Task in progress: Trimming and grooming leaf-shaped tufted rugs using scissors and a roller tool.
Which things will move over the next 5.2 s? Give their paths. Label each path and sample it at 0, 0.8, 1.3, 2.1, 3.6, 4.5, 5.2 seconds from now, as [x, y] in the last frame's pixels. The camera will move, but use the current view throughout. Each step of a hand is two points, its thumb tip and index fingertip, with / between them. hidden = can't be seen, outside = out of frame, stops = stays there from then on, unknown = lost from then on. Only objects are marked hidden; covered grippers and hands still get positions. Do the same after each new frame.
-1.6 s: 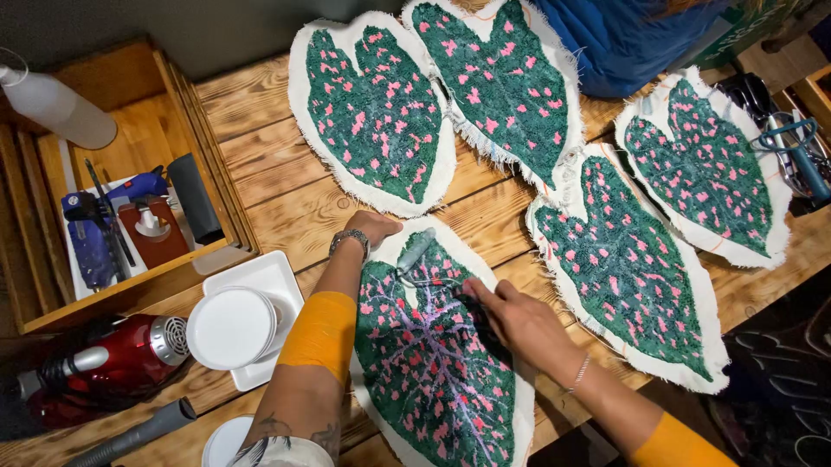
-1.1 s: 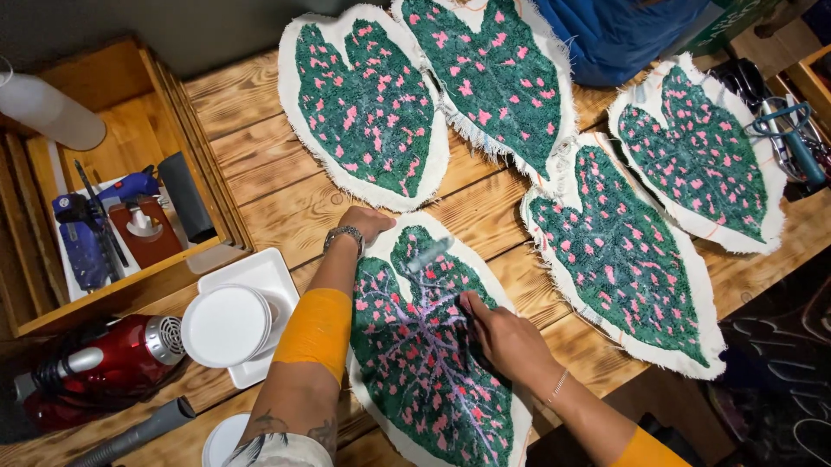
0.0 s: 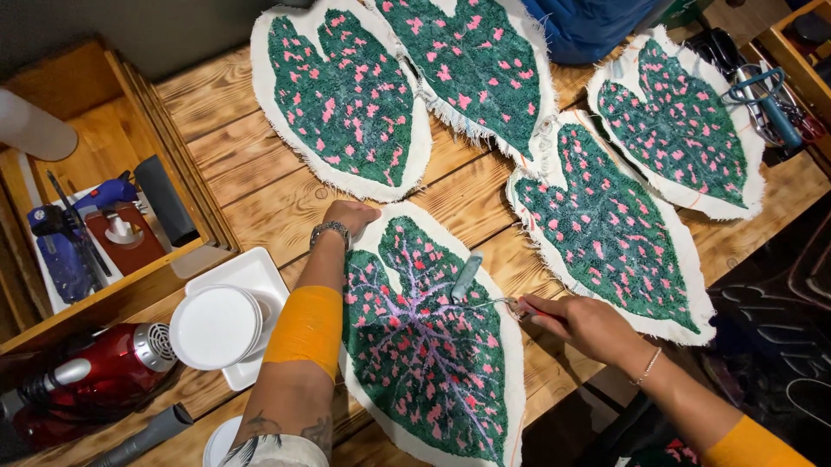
small paint roller with red handle: [512, 302] [459, 264] [460, 241] [429, 246] [268, 293] [286, 292] [475, 246]
left hand: [380, 215]/[373, 216] [378, 212]/[374, 215] [380, 212]/[374, 213] [380, 211]/[372, 213] [352, 225]/[347, 230] [341, 224]/[338, 229] [355, 221]/[350, 222]
right hand: [531, 320]/[518, 294] [476, 274]/[468, 261] [478, 244]/[470, 240] [447, 245]/[455, 237] [291, 296]/[294, 305] [327, 274]/[316, 311] [490, 256]/[492, 276]

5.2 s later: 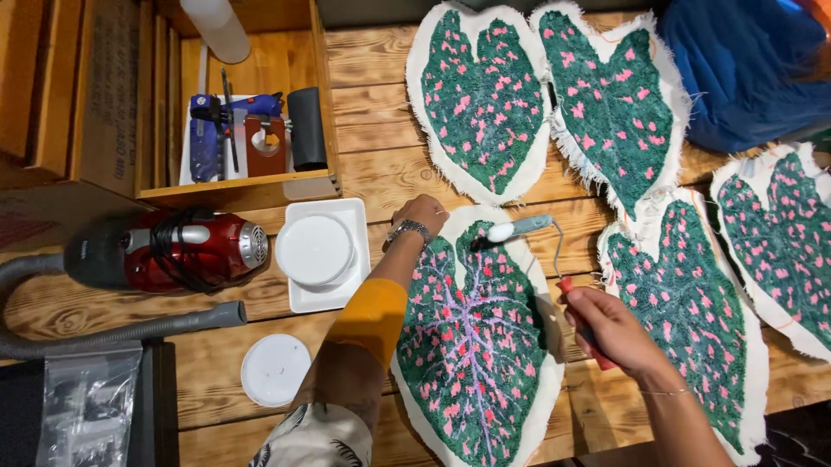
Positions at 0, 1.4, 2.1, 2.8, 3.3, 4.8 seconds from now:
small paint roller with red handle: [562, 278] [520, 282] [531, 291] [543, 333] [539, 352] [595, 389]
right hand: [575, 293]/[568, 313] [523, 296]/[525, 309] [534, 305]/[535, 317] [549, 350]/[546, 353] [546, 369]/[543, 369] [609, 412]/[600, 404]

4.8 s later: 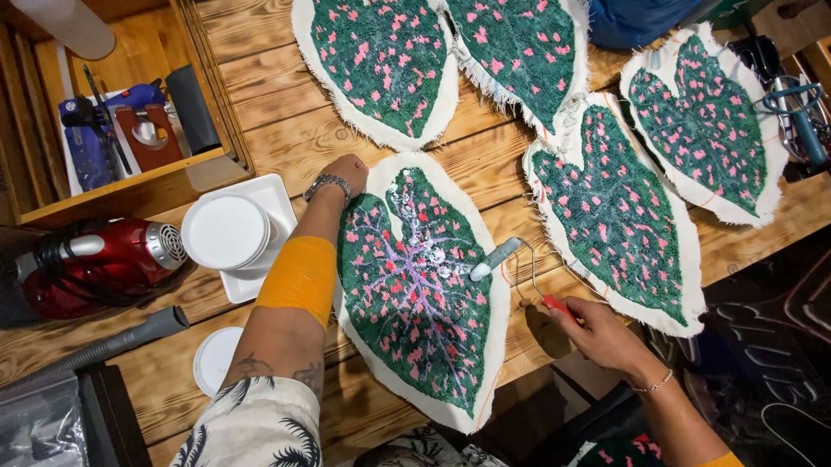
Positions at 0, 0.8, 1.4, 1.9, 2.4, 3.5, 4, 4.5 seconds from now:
small paint roller with red handle: [541, 297] [498, 304] [492, 326] [476, 349] [473, 363] [446, 356] stops
right hand: [555, 314]/[548, 310] [508, 315]/[512, 317] [502, 341]/[509, 344] [489, 364]/[497, 361] [488, 374]/[486, 365] [451, 385]/[457, 409] [438, 369]/[442, 395] [441, 373]/[449, 389]

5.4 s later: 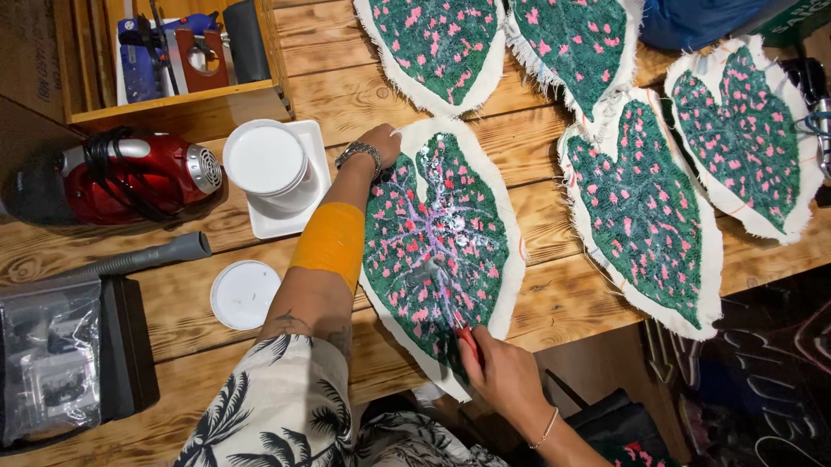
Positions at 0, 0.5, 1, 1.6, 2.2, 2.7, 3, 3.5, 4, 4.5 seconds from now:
small paint roller with red handle: [458, 328] [459, 323] [454, 311] [457, 311] [498, 264] [528, 266] [504, 234] [535, 228] [509, 238] [476, 258]
left hand: [398, 134]/[389, 129] [400, 133]/[392, 130] [398, 134]/[391, 132] [404, 133]/[395, 130] [414, 130]/[409, 134] [413, 131]/[406, 144] [413, 131]/[407, 146] [412, 130]/[407, 142] stops
right hand: [463, 344]/[475, 345] [464, 341]/[475, 354] [454, 323]/[463, 345] [468, 328]/[466, 359] [502, 270]/[501, 300] [532, 268]/[544, 299] [509, 238]/[526, 267] [537, 233]/[568, 257] [512, 240]/[540, 272] [471, 257]/[474, 296]

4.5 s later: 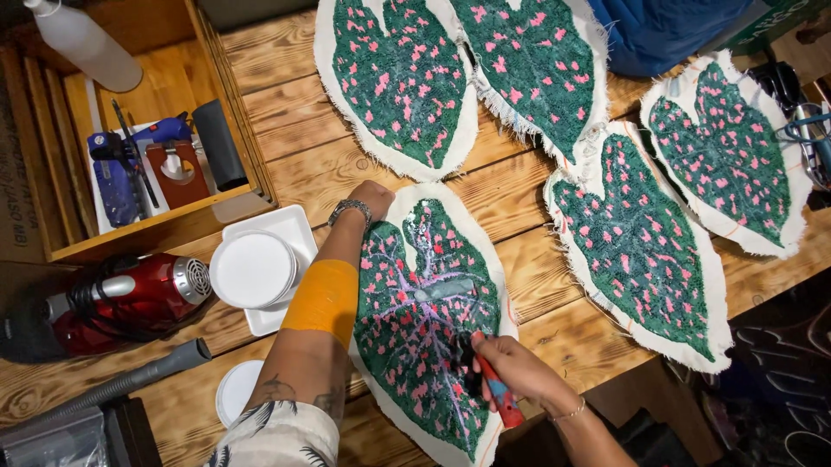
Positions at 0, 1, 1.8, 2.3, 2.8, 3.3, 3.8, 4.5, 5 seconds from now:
small paint roller with red handle: [475, 335] [452, 261] [442, 266] [433, 240] [416, 268] [429, 241] [437, 290] [446, 267] [454, 283]
right hand: [470, 335]/[479, 375] [449, 268]/[447, 304] [438, 272]/[436, 308] [428, 252]/[413, 271] [411, 269]/[400, 292] [418, 251]/[415, 283] [433, 296]/[430, 325] [445, 279]/[441, 305] [454, 292]/[455, 318]

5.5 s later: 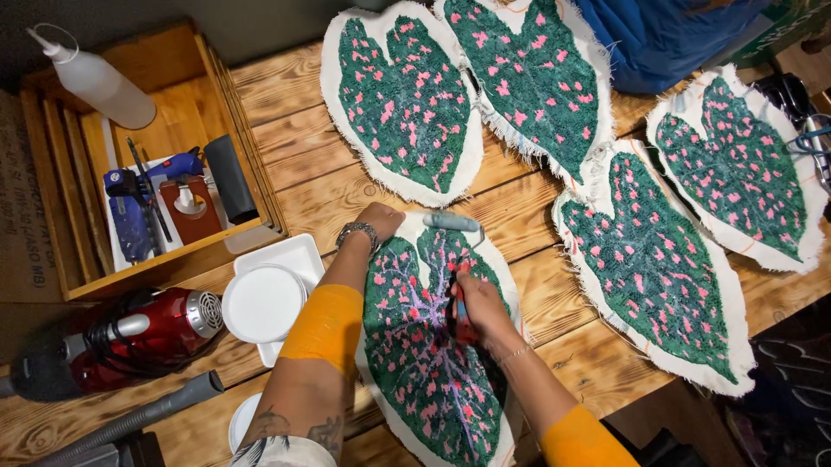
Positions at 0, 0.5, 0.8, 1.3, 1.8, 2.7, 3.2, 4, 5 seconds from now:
small paint roller with red handle: [462, 265] [460, 260] [462, 260] [473, 309] [478, 304] [471, 302] [471, 299] [388, 274] [325, 260]
left hand: [403, 216]/[398, 221] [420, 213]/[414, 213] [420, 210]/[411, 210] [421, 211]/[409, 211] [422, 210]/[409, 211] [422, 209]/[408, 211] [421, 210]/[406, 211] [410, 211]/[406, 210] [398, 206]/[388, 208]
right hand: [463, 272]/[454, 295] [460, 273]/[456, 298] [462, 268]/[456, 295] [477, 316]/[480, 352] [480, 317]/[489, 345] [474, 311]/[482, 341] [472, 307]/[478, 336] [391, 293]/[406, 293] [335, 258]/[367, 288]

